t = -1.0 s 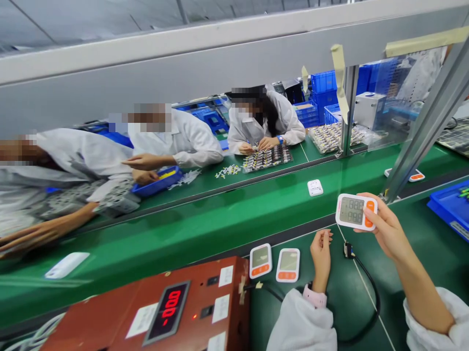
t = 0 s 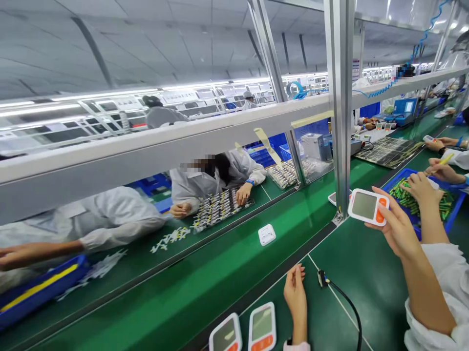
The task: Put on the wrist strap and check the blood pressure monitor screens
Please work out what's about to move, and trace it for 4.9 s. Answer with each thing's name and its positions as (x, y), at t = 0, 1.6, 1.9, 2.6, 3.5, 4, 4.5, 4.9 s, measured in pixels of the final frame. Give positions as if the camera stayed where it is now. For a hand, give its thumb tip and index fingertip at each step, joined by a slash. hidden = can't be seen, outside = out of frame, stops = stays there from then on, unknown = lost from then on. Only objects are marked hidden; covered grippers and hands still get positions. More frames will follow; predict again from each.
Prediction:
white and orange blood pressure monitor: (369, 207) (321, 222) (321, 222) (321, 222) (321, 222) (321, 222) (283, 237) (281, 238)
white and orange blood pressure monitor: (333, 199) (333, 199) (333, 199) (333, 199) (333, 199) (333, 199) (299, 228) (309, 224)
blue wrist strap with coiled cord: hidden (459, 68) (453, 99) (348, 288) (350, 272) (342, 253) hidden hidden
right hand: (377, 208)/(372, 192) (429, 56)/(432, 34) (417, 110)/(431, 78) (337, 255)/(325, 254) (351, 286)/(334, 245) (310, 219)/(308, 211) (298, 229)/(298, 222) (310, 223)/(309, 220)

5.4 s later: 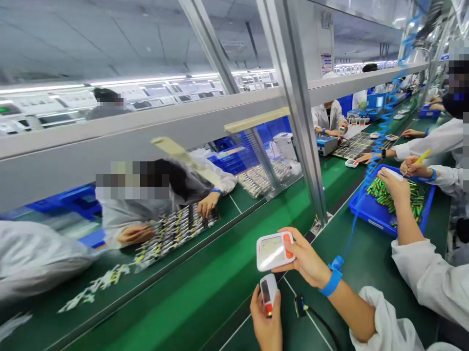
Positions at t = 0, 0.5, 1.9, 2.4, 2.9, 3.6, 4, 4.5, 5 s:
white and orange blood pressure monitor: (268, 292) (227, 319) (241, 310) (252, 319) (256, 318) (269, 290) (228, 303) (210, 316) (217, 313)
white and orange blood pressure monitor: (276, 251) (207, 303) (283, 248) hidden hidden hidden hidden hidden hidden
left hand: (274, 289)/(258, 284) (266, 298)/(248, 293) (260, 296)/(250, 291) (268, 295)/(259, 283) (270, 294)/(267, 282) (261, 293)/(270, 282) (274, 291)/(278, 286) stops
right hand: (283, 242)/(280, 234) (277, 256)/(276, 241) (310, 228)/(312, 213) unknown

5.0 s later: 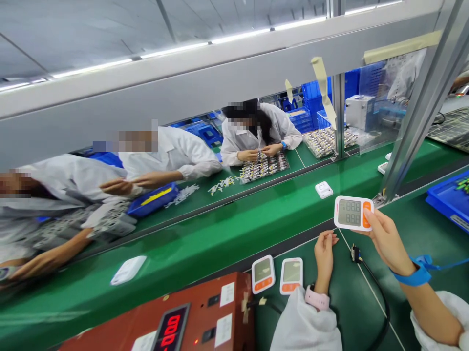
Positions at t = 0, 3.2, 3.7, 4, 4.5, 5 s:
white and orange blood pressure monitor: (354, 214) (339, 201) (361, 213) (377, 208) (373, 215) (371, 217)
right hand: (364, 211)/(352, 204) (426, 176)/(416, 176) (373, 209)/(365, 193) (390, 206)/(382, 190) (383, 212)/(376, 194) (382, 213)/(374, 195)

